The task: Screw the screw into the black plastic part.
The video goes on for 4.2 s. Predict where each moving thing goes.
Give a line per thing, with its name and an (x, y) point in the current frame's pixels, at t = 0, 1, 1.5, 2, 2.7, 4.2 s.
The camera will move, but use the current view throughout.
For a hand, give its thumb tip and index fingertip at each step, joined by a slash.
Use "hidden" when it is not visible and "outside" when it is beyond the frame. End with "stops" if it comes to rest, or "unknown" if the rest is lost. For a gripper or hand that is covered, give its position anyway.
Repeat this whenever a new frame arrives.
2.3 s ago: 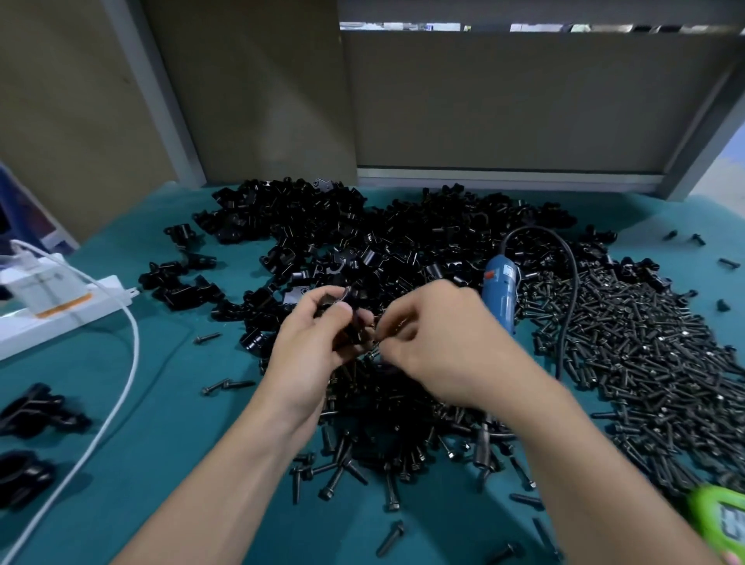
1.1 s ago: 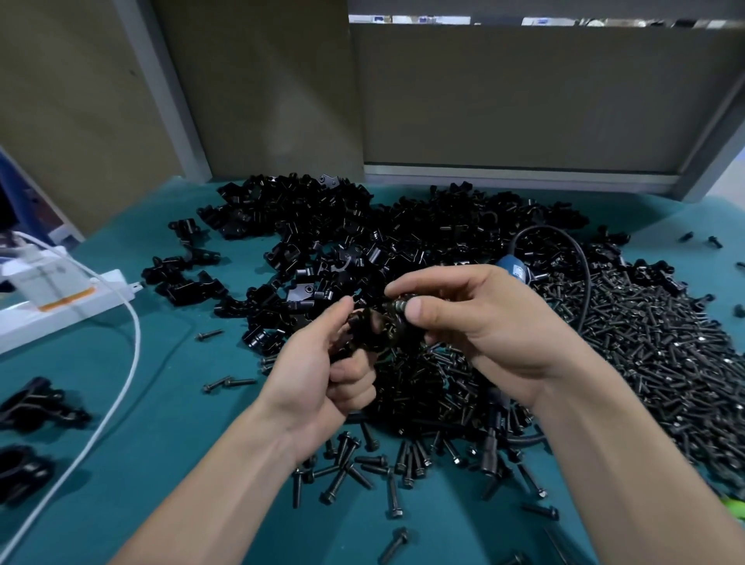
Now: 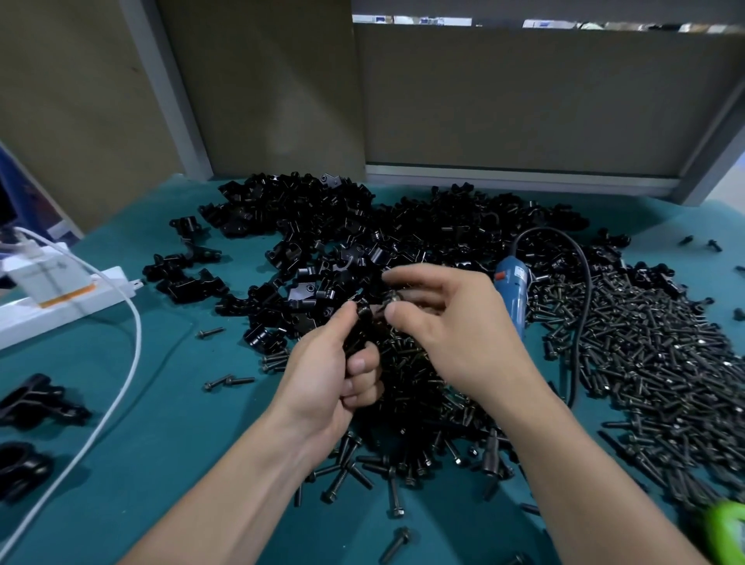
black plastic clamp: (363, 330) (367, 337) (367, 335) (366, 351) (367, 323) (356, 328)
left hand: (351, 303)/(383, 313) (365, 300)/(385, 313) (351, 300)/(377, 331) (375, 308)/(396, 324) (354, 301)/(389, 304) (396, 332)/(393, 312)
right hand: (385, 306)/(381, 277) (379, 307)/(395, 304) (374, 315)/(390, 309) (379, 322)/(398, 314) (364, 322)/(381, 313) (383, 313)/(374, 314)

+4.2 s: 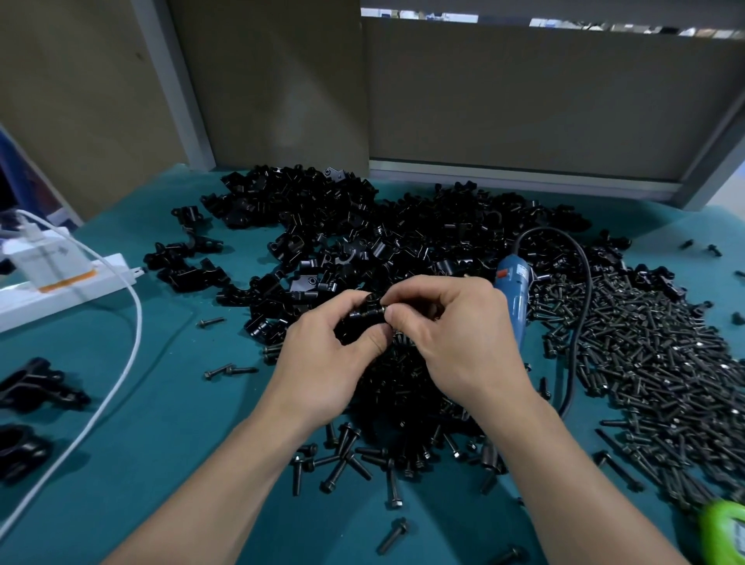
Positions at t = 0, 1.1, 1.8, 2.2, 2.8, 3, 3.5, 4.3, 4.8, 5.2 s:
dark metal screw: (380, 310) hidden hidden hidden hidden hidden hidden hidden hidden (383, 325)
left hand: (398, 325)/(396, 305) (393, 333)/(396, 306) (391, 345)/(397, 319) (386, 347)/(392, 321) (390, 347)/(392, 321) (391, 345)/(391, 324) (389, 340)/(392, 320) (399, 346)/(395, 327) (387, 342)/(405, 307) (382, 318)/(396, 308)
right hand: (386, 306)/(377, 306) (384, 305)/(395, 339) (380, 309)/(397, 352) (372, 310)/(391, 342) (375, 313)/(390, 336) (382, 316)/(391, 345) (383, 310)/(388, 342) (386, 316)/(393, 338) (394, 296)/(400, 349) (386, 311)/(384, 331)

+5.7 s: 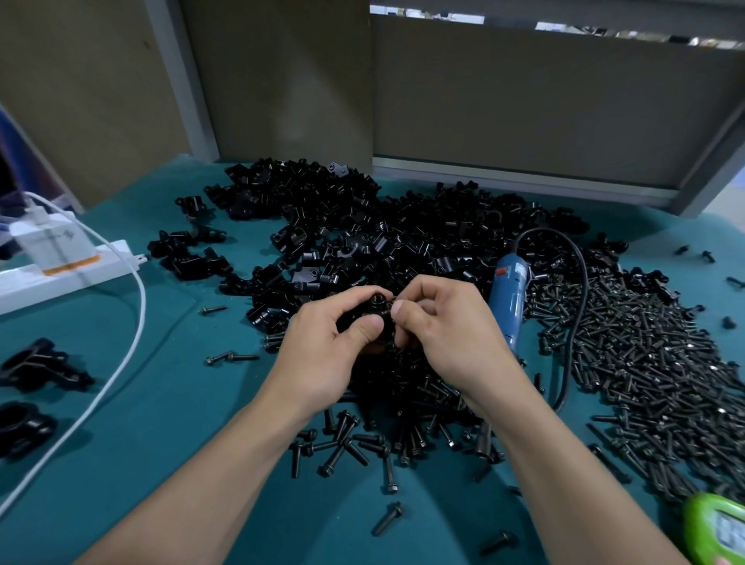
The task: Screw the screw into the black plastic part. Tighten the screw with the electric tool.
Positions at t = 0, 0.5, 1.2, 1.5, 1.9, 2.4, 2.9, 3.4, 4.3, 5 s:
blue electric screwdriver: (506, 319) (506, 319) (506, 319) (506, 319) (506, 319) (522, 321) (522, 303) (549, 297) (539, 295) (539, 292)
left hand: (379, 314)/(394, 289) (379, 315)/(391, 281) (381, 312)/(410, 292) (383, 315)/(401, 283) (375, 315)/(395, 290) (371, 314)/(390, 289) (379, 320)/(394, 291) (383, 323)/(399, 295) stops
right hand: (395, 302)/(396, 321) (394, 285)/(402, 330) (392, 295)/(401, 336) (394, 290)/(405, 337) (436, 262)/(435, 307) (497, 284)/(510, 302) (509, 254)/(525, 265) (542, 252)/(560, 265) (534, 252)/(546, 264) (535, 248)/(550, 259)

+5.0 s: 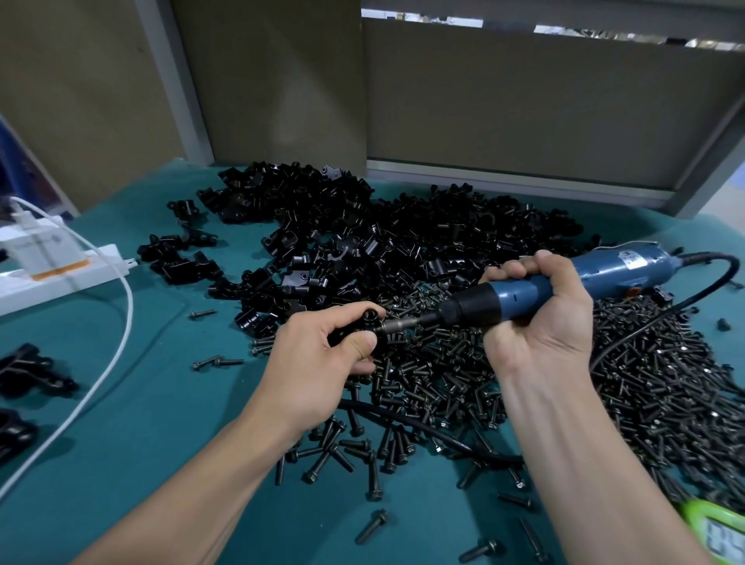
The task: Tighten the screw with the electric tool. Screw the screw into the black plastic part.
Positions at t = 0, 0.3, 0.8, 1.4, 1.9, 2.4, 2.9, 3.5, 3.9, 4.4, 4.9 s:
black plastic clamp: (360, 330) (358, 327) (359, 328) (364, 331) (349, 323) (333, 322) (362, 347) (317, 315) (337, 323) (336, 337) (361, 334)
dark metal screw: (381, 327) (380, 326) (380, 327) (385, 327) (364, 326) (344, 317) hidden hidden hidden hidden hidden
blue electric screwdriver: (526, 295) (525, 297) (524, 297) (529, 297) (532, 294) (480, 316) (477, 333) (467, 268) stops
left hand: (371, 332)/(387, 301) (370, 332)/(388, 299) (372, 332)/(389, 300) (376, 332)/(393, 301) (364, 335)/(381, 299) (347, 339)/(353, 304) (398, 357)/(383, 321) (340, 323)/(343, 305) (329, 324)/(338, 306) (325, 315)/(336, 297) (359, 313)/(371, 324)
right hand: (523, 251)/(538, 262) (519, 253)/(534, 265) (521, 253)/(534, 266) (522, 253)/(536, 265) (514, 254)/(526, 258) (447, 280)/(453, 276) (451, 291)/(467, 319) (409, 320)/(390, 318) (358, 334)/(356, 336) (329, 366)/(330, 350) (386, 312)/(373, 314)

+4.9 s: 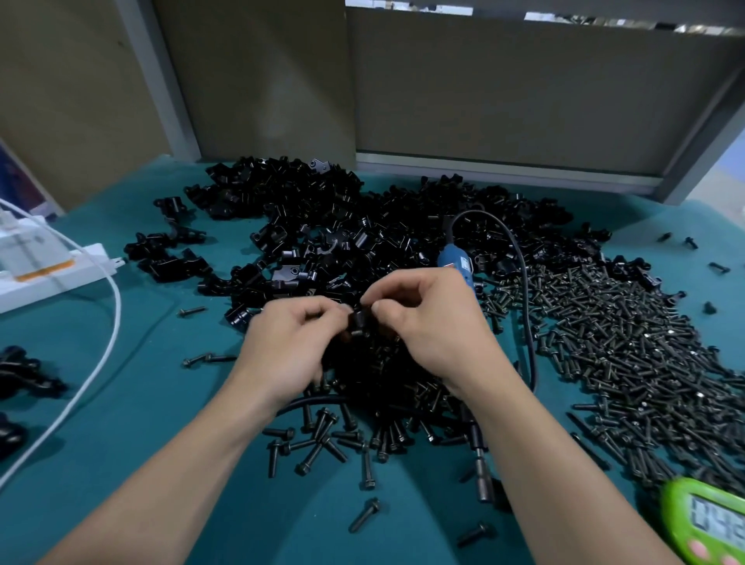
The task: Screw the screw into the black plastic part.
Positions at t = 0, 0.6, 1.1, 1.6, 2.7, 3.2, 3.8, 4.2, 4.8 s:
black plastic clamp: (350, 326) (342, 316) (340, 335) (339, 339) (328, 335) (297, 316) (284, 312) (297, 325) (303, 321)
dark metal screw: hidden hidden hidden hidden hidden hidden hidden (386, 344) (363, 304)
left hand: (348, 305)/(360, 316) (382, 321)/(373, 286) (373, 314)/(377, 302) (357, 314)/(368, 325) (343, 297)/(351, 325) (303, 278)/(325, 291) (288, 271)/(317, 281) (314, 282)/(339, 300) (319, 289)/(339, 296)
right hand: (375, 303)/(362, 306) (378, 308)/(361, 305) (388, 306)/(370, 308) (387, 314)/(362, 318) (373, 300)/(369, 299) (401, 328)/(368, 326) (390, 358)/(380, 360) (390, 343)/(382, 343) (366, 321)/(363, 303)

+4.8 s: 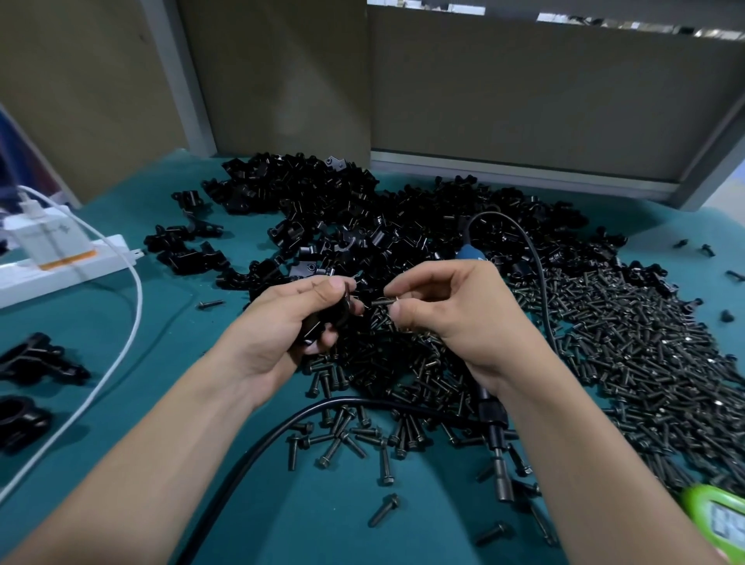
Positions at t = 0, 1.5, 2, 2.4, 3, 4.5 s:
black plastic clamp: (325, 317) (351, 310) (355, 304) (359, 294) (354, 301) (350, 294)
dark metal screw: (384, 302) (388, 293) (391, 284) (379, 281) (393, 286) (389, 281)
left hand: (342, 286)/(359, 293) (364, 304)/(376, 291) (361, 304)/(364, 288) (371, 317)/(377, 280) (378, 330)/(368, 279) (376, 295)/(379, 275)
right hand: (387, 319)/(385, 301) (392, 282)/(401, 284) (392, 282)/(403, 282) (377, 288)/(386, 284) (393, 279)/(401, 279) (401, 283)/(400, 287)

